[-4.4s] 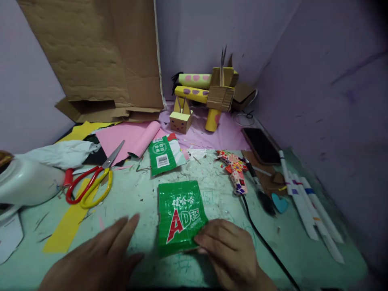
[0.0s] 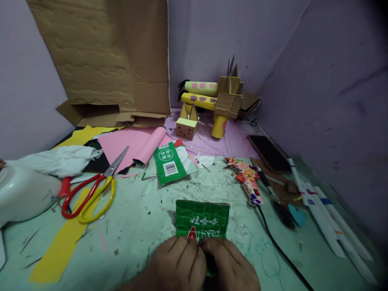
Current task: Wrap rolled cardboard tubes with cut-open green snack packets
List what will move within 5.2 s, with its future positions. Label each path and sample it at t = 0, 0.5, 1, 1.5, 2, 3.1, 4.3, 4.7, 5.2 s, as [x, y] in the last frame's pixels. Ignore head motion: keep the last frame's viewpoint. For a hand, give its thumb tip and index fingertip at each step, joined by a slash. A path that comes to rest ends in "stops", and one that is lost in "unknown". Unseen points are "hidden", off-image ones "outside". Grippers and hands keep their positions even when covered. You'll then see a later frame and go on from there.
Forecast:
green cardboard piece with AD logo: [201, 229] [201, 216] [203, 226] [201, 219] [204, 222] [207, 231] [222, 260] [224, 266] [243, 260]
left hand: [196, 258]/[202, 253] [192, 243]/[202, 245] [184, 246]/[200, 250] [192, 226]/[189, 239] [192, 214]/[178, 229] [188, 210]/[193, 211] [194, 242]/[212, 240] [195, 244]/[212, 251] [192, 238]/[204, 221]

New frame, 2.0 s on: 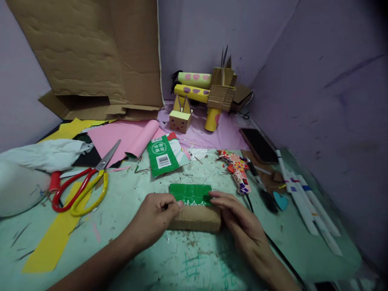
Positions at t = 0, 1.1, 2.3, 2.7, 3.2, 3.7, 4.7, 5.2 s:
green cardboard piece with AD logo: [194, 210] [197, 218] [208, 241] [210, 246] [227, 240] [217, 246] [185, 195] [197, 206]
left hand: [183, 203]/[169, 218] [180, 200]/[184, 201] [183, 227]/[200, 224] [184, 229]/[199, 234] [181, 224]/[193, 209] [189, 231]/[198, 229] [173, 204]/[178, 200] [177, 212]/[184, 208]
right hand: [224, 212]/[209, 202] [221, 212]/[208, 212] [237, 230]/[230, 230] [216, 239]/[209, 218] [234, 247]/[220, 228] [219, 246]/[214, 234] [243, 199]/[227, 195] [219, 223]/[215, 210]

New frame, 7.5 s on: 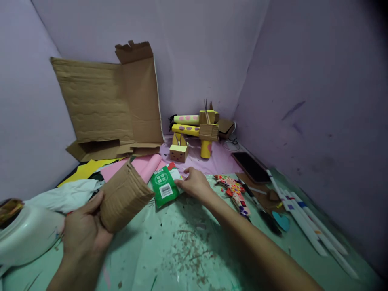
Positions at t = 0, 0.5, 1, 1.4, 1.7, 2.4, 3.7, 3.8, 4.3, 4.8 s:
green cardboard piece with AD logo: [179, 224] [167, 216] [151, 249] [151, 212] [149, 228] [152, 223] [186, 209] [187, 209] [187, 209] [190, 214]
green cardboard piece with barcode: [167, 185] [213, 191] [179, 209] [182, 216] [185, 219] [185, 220] [183, 182] stops
right hand: [176, 180]/[181, 173] [219, 210]/[213, 184] [168, 245]/[156, 224] [183, 237]/[187, 214] [196, 209]/[204, 200] [192, 209]/[192, 199] [179, 216]/[186, 195] [178, 218]/[187, 198] [178, 214]/[189, 201] [173, 226]/[189, 209]

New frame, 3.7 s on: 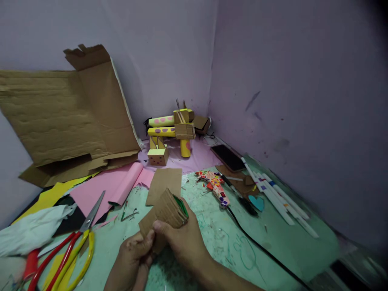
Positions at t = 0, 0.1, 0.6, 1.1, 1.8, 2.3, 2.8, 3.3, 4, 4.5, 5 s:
green cardboard piece with AD logo: [164, 217] [165, 215] [164, 216] [167, 220] [169, 227] [176, 227] [177, 234] [166, 217] [166, 218] [163, 225] [168, 220]
left hand: [161, 235]/[156, 235] [161, 234]/[158, 230] [161, 234]/[158, 235] [153, 235]/[144, 213] [166, 254]/[169, 229] [183, 261]/[178, 223] unknown
right hand: [154, 226]/[163, 202] [153, 229]/[163, 204] [151, 225]/[166, 208] [149, 238]/[167, 216] [138, 258]/[165, 207] [152, 241]/[167, 206] [152, 247]/[169, 218] [164, 215]/[174, 196] [172, 213]/[174, 207] [170, 215]/[165, 216] [168, 220]/[177, 209]

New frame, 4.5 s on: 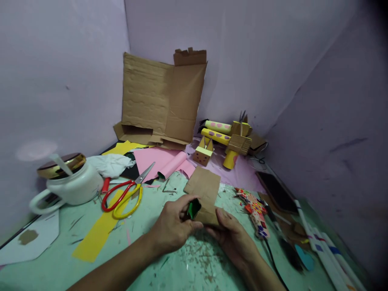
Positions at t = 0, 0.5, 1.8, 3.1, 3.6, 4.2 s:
green cardboard piece with AD logo: [206, 213] [211, 211] [200, 199] [211, 214] [214, 231] [215, 244]
left hand: [203, 225]/[202, 200] [203, 214]/[198, 201] [195, 197]/[186, 191] [203, 210]/[198, 196] [204, 235]/[204, 232] [201, 243]/[209, 229]
right hand: [215, 209]/[207, 207] [212, 212]/[218, 208] [234, 208]/[219, 209] [227, 218]/[222, 211] [248, 234]/[241, 226] [241, 273]/[238, 273]

